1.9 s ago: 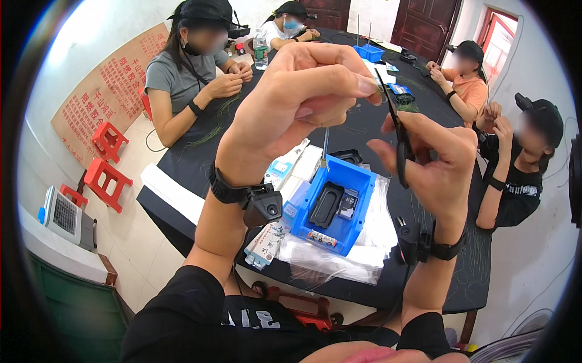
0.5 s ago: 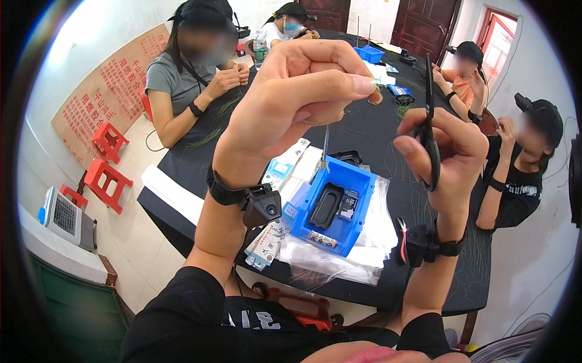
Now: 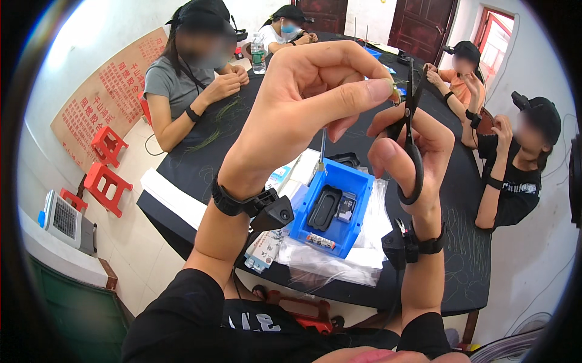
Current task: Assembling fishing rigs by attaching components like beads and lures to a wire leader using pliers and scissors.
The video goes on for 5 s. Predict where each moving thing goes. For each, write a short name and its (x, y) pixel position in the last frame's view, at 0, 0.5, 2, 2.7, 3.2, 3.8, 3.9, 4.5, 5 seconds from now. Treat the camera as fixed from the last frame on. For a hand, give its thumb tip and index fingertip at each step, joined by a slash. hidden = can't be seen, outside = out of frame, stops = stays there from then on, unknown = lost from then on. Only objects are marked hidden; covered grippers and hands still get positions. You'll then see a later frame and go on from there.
black scissors: (408, 123) (400, 119) (395, 120) (393, 118) (392, 118) (393, 119) (392, 119) (413, 117) (460, 139)
green fishing line rig with hooks: (396, 85) (396, 82) (398, 87) (393, 84) (392, 85) (392, 85) (392, 85) (389, 75) (392, 95)
left hand: (378, 85)/(384, 87) (373, 76)/(388, 83) (377, 86)/(389, 90) (372, 82)/(382, 88) (374, 86)/(380, 90) (376, 84)/(382, 88) (375, 83)/(382, 87) (367, 73)/(378, 78) (378, 90)/(382, 101)
right hand: (366, 144)/(374, 134) (357, 134)/(372, 129) (356, 126)/(379, 111) (355, 127)/(380, 110) (351, 128)/(381, 112) (357, 123)/(383, 114) (360, 121)/(383, 115) (367, 127)/(385, 128) (396, 110)/(437, 93)

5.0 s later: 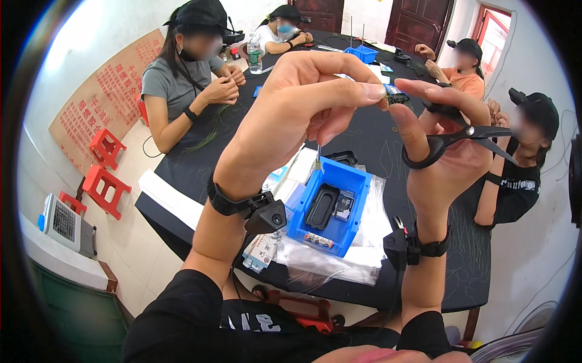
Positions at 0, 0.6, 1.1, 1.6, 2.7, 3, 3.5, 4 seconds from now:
black scissors: (457, 135) (456, 116) (454, 112) (457, 110) (403, 113) (401, 111) (416, 107) (398, 128)
green fishing line rig with hooks: (387, 92) (391, 102) (393, 110) (388, 79) (394, 74) (390, 72) (386, 69) (386, 76)
left hand: (372, 87)/(377, 98) (382, 102)/(381, 109) (383, 110)/(381, 117) (378, 84)/(379, 84) (373, 78)/(377, 75) (372, 76)/(375, 73) (369, 74)/(372, 70) (372, 74)/(379, 77)
right hand: (391, 107)/(432, 89) (404, 102)/(427, 92) (404, 99)/(423, 87) (426, 101)/(419, 100) (386, 119)/(402, 111) (387, 113)/(402, 111) (381, 109)/(402, 112) (360, 139)/(388, 130)

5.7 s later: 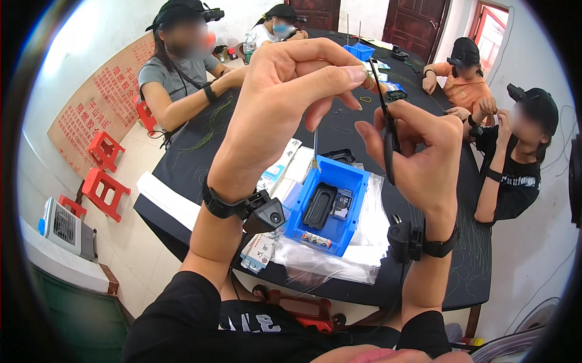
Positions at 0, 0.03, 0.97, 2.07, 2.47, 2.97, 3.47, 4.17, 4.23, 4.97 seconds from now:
black scissors: (387, 120) (387, 120) (387, 111) (405, 205) (385, 194) (383, 200) stops
green fishing line rig with hooks: (369, 74) (369, 73) (370, 68) hidden hidden (327, 65) (343, 69) (355, 65) (353, 63) (350, 67)
left hand: (356, 71)/(363, 74) (355, 71)/(363, 74) (354, 67)/(362, 69) (367, 67)/(370, 69) (350, 60)/(354, 66) (326, 62)/(325, 71) (339, 63)/(338, 72) (343, 66)/(344, 68) (346, 63)/(345, 69) (341, 72)/(340, 72)
right hand: (362, 127)/(380, 120) (362, 127)/(380, 120) (367, 117)/(386, 111) (402, 215)/(407, 205) (387, 202)/(389, 189) (397, 175)/(401, 173) (336, 82)/(343, 62) (361, 77)/(361, 71) (363, 78)/(361, 71) (366, 79)/(361, 66)

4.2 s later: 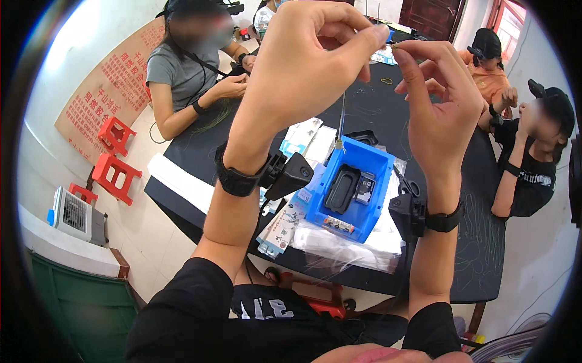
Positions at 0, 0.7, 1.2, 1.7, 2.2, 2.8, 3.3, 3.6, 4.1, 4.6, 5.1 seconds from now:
green fishing line rig with hooks: (390, 39) (385, 44) (342, 31) (350, 38) (351, 41) (348, 42) (348, 43) (347, 45) hidden hidden hidden
left hand: (383, 38)/(380, 45) (377, 48)/(374, 48) (340, 28)/(340, 49) (348, 34)/(351, 58) (350, 35)/(355, 62) (346, 36)/(352, 61) (347, 36)/(351, 59) (347, 40)/(347, 61) (354, 56)/(351, 66) (356, 60)/(349, 67) (357, 67)/(349, 73)
right hand: (400, 56)/(398, 49) (402, 57)/(398, 44) (358, 68)/(362, 33) (356, 70)/(354, 41) (359, 73)/(356, 40) unknown

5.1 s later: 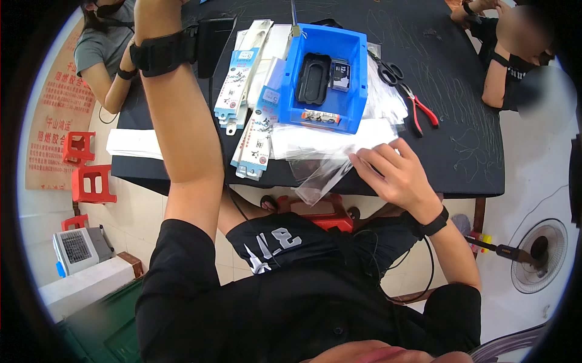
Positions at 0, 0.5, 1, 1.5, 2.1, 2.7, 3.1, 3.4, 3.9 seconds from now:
clear plastic sleeve: (341, 152) (337, 147) (403, 56) outside outside outside outside outside outside
right hand: (369, 166)/(361, 156) (374, 152)/(374, 149) (405, 54)/(408, 42) outside outside outside outside outside outside

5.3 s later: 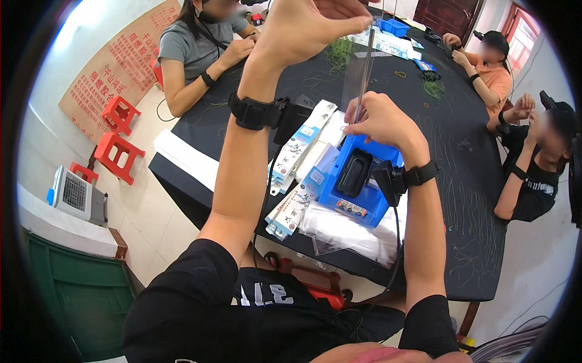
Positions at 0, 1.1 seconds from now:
green fishing line rig with hooks: (372, 25) (449, 140)
clear plastic sleeve: (358, 77) (442, 178)
left hand: (370, 20)/outside (476, 103)/(464, 86)
right hand: (348, 129)/(354, 123) (476, 142)/(476, 123)

